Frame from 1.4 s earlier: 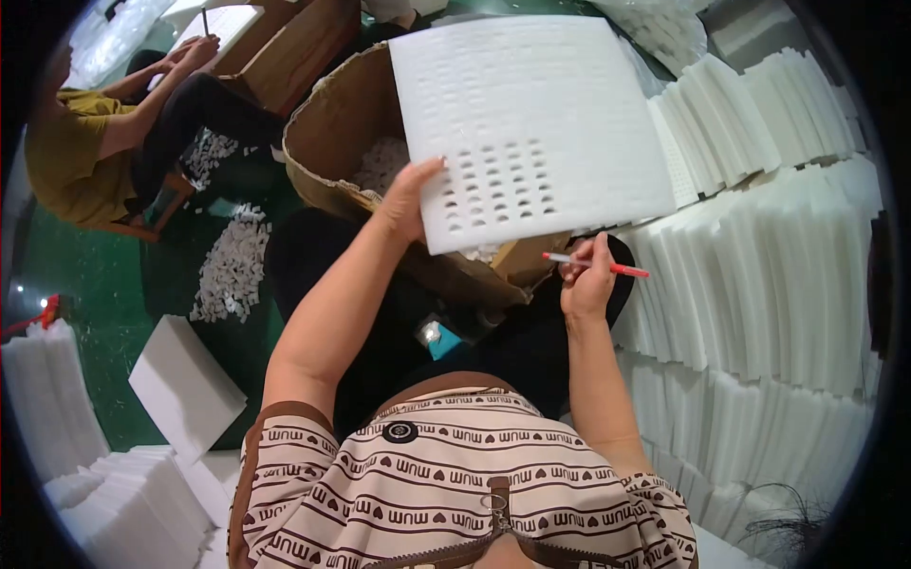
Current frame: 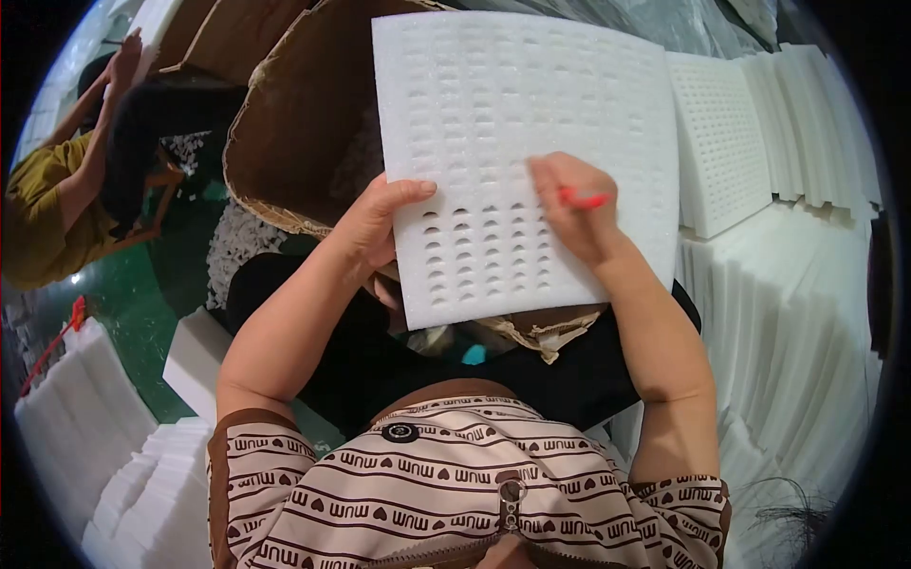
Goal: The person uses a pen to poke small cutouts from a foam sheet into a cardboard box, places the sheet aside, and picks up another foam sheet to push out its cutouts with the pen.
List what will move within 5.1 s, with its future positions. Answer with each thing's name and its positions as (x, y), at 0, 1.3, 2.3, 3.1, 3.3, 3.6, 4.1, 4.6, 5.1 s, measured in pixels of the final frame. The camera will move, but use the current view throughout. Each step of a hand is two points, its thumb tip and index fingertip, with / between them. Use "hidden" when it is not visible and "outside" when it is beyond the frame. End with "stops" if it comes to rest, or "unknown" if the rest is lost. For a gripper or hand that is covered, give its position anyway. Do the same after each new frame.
white perforated foam sheet: (530, 159) (537, 147) (546, 146) (550, 156) (549, 157) (552, 159) stops
red pen: (569, 196) (553, 197) (569, 208) (527, 196) (577, 177) (584, 176) (572, 183) (586, 172) (624, 155)
left hand: (430, 193)/(443, 170) (451, 171)/(481, 169) (448, 154)/(451, 175) (459, 168)/(468, 180) (456, 164)/(465, 175) (461, 167)/(469, 172) (461, 173)/(469, 175) (457, 172)/(465, 171) (463, 172)/(462, 166)
right hand: (538, 167)/(553, 188) (519, 163)/(526, 187) (530, 163)/(533, 208) (501, 165)/(510, 192) (530, 150)/(530, 179) (528, 153)/(529, 181) (542, 152)/(549, 178) (548, 151)/(557, 168) (586, 132)/(587, 165)

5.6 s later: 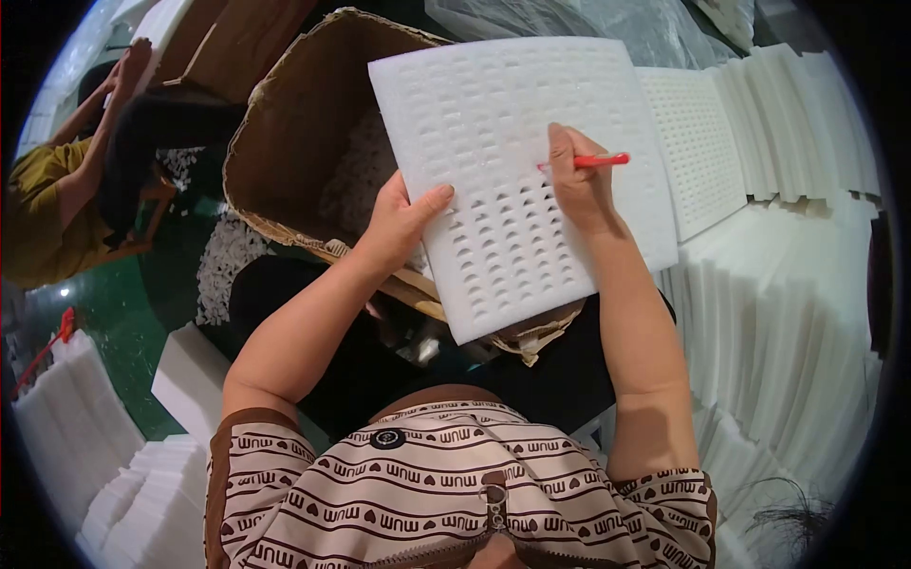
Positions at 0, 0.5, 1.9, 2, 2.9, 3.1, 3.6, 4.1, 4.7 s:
red pen: (584, 162) (610, 160) (468, 217) (490, 206) (595, 159) (577, 153) (547, 178) (625, 159) (590, 166)
right hand: (567, 128)/(564, 155) (571, 137)/(569, 163) (448, 185)/(451, 196) (457, 183)/(460, 195) (575, 121)/(572, 159) (547, 127)/(551, 166) (534, 142)/(546, 171) (601, 124)/(580, 156) (561, 131)/(551, 164)

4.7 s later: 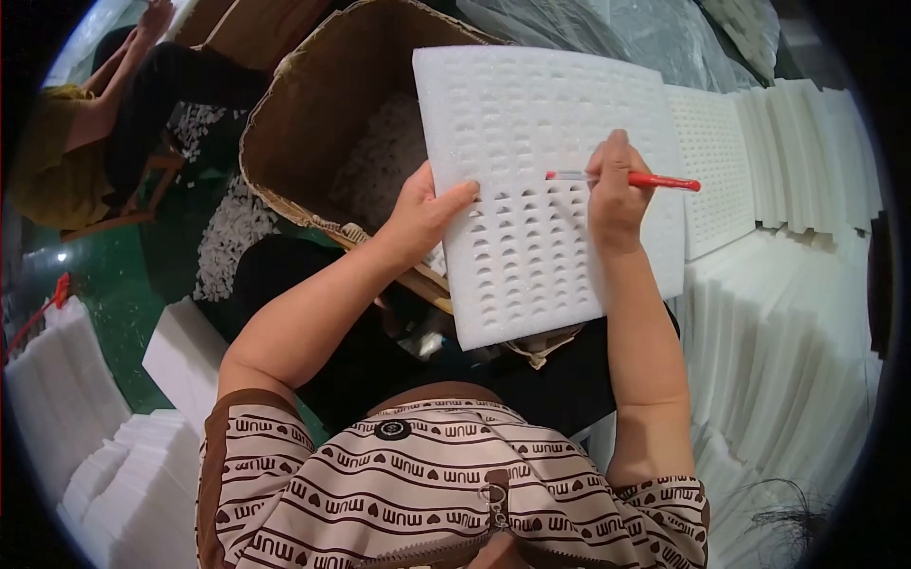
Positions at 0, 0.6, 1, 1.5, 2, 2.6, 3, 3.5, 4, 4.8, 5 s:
red pen: (623, 179) (543, 197) (544, 197) (521, 212) (633, 171) (601, 171) (633, 162) (610, 166) (579, 163) (573, 164) (614, 157)
left hand: (475, 191)/(475, 167) (486, 212)/(481, 169) (486, 220)/(475, 171) (481, 218)/(479, 179) stops
right hand: (599, 141)/(585, 172) (521, 160)/(533, 191) (508, 157)/(520, 192) (495, 178)/(502, 192) (623, 136)/(604, 167) (570, 137)/(564, 160) (609, 125)/(593, 150) (590, 131)/(582, 157) (582, 131)/(580, 157) (568, 125)/(561, 151) (586, 125)/(571, 152)

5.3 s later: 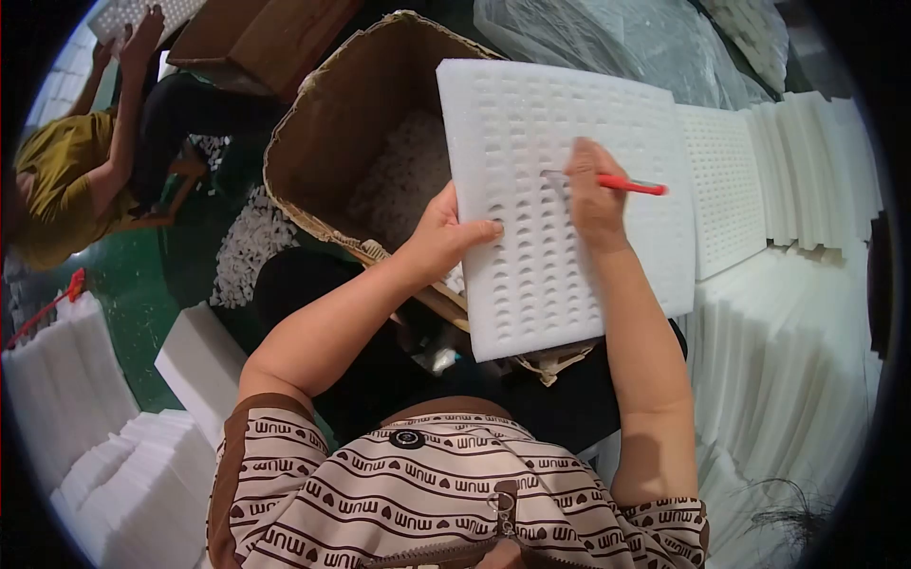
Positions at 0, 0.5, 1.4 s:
white perforated foam sheet: (572, 201) (567, 204) (560, 223)
red pen: (604, 181) (566, 174) (499, 221)
left hand: (496, 235)/(499, 186) (491, 235)/(492, 180) (483, 251)/(485, 192)
right hand: (571, 150)/(567, 176) (520, 149)/(522, 173) (485, 186)/(488, 211)

